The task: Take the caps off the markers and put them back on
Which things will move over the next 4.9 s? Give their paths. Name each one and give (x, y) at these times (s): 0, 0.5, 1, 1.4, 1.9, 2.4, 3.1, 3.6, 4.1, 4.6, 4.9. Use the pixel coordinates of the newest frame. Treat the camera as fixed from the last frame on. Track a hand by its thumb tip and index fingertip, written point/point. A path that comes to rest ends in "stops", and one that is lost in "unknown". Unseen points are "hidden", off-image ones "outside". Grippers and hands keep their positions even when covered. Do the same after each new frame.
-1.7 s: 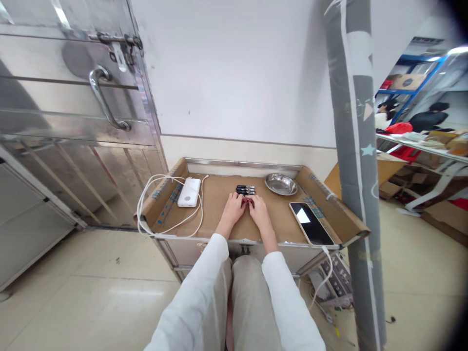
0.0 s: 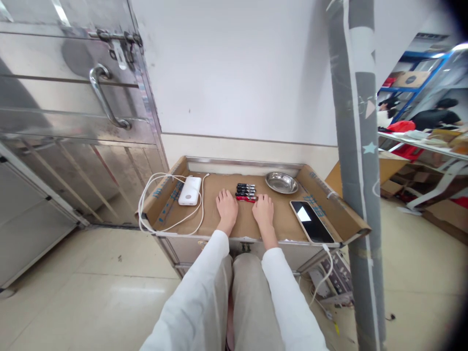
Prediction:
red marker: (246, 199) (246, 199) (248, 200) (247, 199) (246, 199) (246, 198) (246, 198) (247, 197) (247, 196) (246, 192) (230, 186)
left hand: (231, 199)/(230, 193) (227, 195)/(230, 193) (240, 200)/(244, 199) (243, 201)/(245, 201) (243, 201)/(245, 201) (244, 196)/(246, 195) (244, 197)/(248, 196) (242, 199)/(248, 193) (245, 198)/(244, 197) (243, 196)/(244, 194) (232, 190)/(233, 189)
right hand: (260, 203)/(257, 199) (261, 201)/(256, 196) (259, 200)/(253, 198) (253, 202)/(249, 202) (252, 203)/(252, 203) (252, 194)/(248, 194) (251, 196)/(247, 197) (254, 194)/(248, 195) (257, 193)/(253, 194) (253, 195)/(249, 191) (253, 198)/(246, 189)

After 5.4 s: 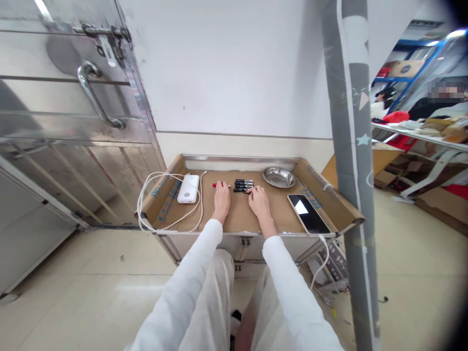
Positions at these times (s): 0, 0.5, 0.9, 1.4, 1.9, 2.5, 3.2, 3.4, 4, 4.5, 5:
black marker: (244, 190) (245, 191) (244, 190) (244, 189) (243, 189) (228, 187) (224, 188) stops
left hand: (225, 188)/(228, 187) (236, 193)/(239, 193) (240, 194)/(241, 195) (238, 195)/(247, 188) (241, 193)/(243, 191) (234, 188)/(234, 187) (231, 189)/(233, 188) (230, 189)/(232, 188) (227, 187)/(227, 184) stops
right hand: (252, 194)/(247, 193) (250, 195)/(249, 193) (247, 195)/(245, 195) (250, 191)/(246, 190) (252, 190)/(248, 190) (249, 194)/(247, 180) (254, 194)/(251, 184) (254, 194)/(249, 190) stops

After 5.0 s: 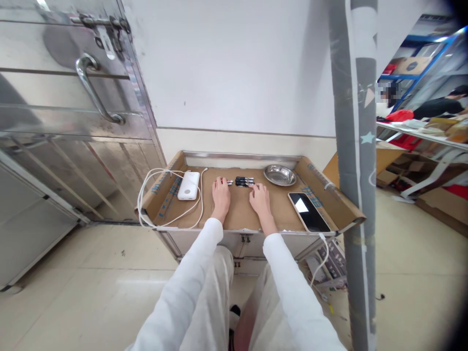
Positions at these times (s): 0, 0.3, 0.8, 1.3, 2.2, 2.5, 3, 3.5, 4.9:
black marker: (244, 184) (244, 184) (245, 185) (245, 186) (245, 186) (245, 193) (241, 188) (225, 185) (222, 187)
left hand: (225, 185)/(227, 182) (239, 190)/(242, 186) (242, 191)/(243, 188) (242, 191)/(242, 191) (245, 191)/(247, 183) (246, 196)/(245, 194) (241, 190)/(242, 187) (229, 188)/(230, 186) (242, 189)/(243, 187)

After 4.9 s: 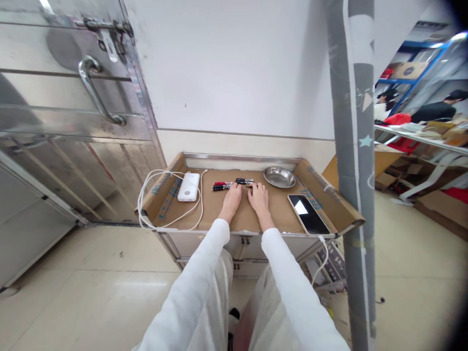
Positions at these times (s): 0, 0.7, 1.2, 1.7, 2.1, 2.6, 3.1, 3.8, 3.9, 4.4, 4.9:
black marker: (244, 182) (244, 182) (244, 182) (244, 182) (244, 183) (244, 184) (245, 184) (243, 185) (242, 185) (227, 187) (223, 190)
left hand: (241, 190)/(242, 189) (243, 191)/(244, 192) (242, 190)/(244, 191) (242, 191)/(244, 191) (242, 190)/(244, 190) (241, 191)/(247, 189) (244, 192)/(245, 181) (242, 187)/(242, 185) (242, 187)/(242, 185) (233, 187)/(234, 184) (225, 192)/(227, 189)
right hand: (251, 190)/(251, 187) (251, 191)/(249, 191) (248, 191)/(247, 192) (251, 191)/(250, 191) (249, 192)/(246, 190) (249, 192)/(245, 189) (254, 188)/(251, 187) (257, 186)/(253, 185) (255, 186)/(252, 185) (253, 190)/(250, 176) (249, 189)/(245, 182)

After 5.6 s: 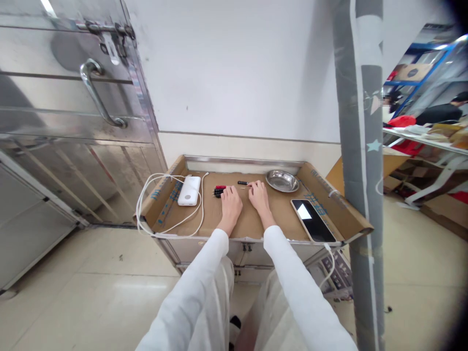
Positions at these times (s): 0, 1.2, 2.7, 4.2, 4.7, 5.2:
black marker: (247, 183) (247, 183) (247, 190) (224, 196) stops
left hand: (236, 195)/(235, 191) (244, 193)/(244, 192) (243, 192)/(243, 191) (234, 197)/(232, 190) (247, 199)/(249, 198) (246, 199)/(249, 199)
right hand: (253, 189)/(248, 186) (253, 193)/(250, 193) (257, 191)/(253, 191) (251, 199)/(245, 194) (253, 199)/(249, 195) (252, 199)/(249, 196)

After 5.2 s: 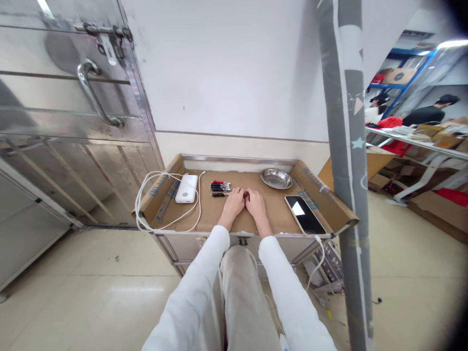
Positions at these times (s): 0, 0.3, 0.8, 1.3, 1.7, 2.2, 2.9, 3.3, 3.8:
black marker: (221, 195) (221, 195) (221, 194) (237, 190) (242, 193) (242, 189) (235, 185) (244, 187) (243, 186)
left hand: (242, 196)/(245, 196) (242, 196)/(244, 197) (229, 191)/(231, 188) (238, 193)/(239, 191) (243, 192)/(241, 188) (242, 188)/(240, 183) (234, 185)/(235, 183) (238, 189)/(241, 188) (242, 193)/(244, 193)

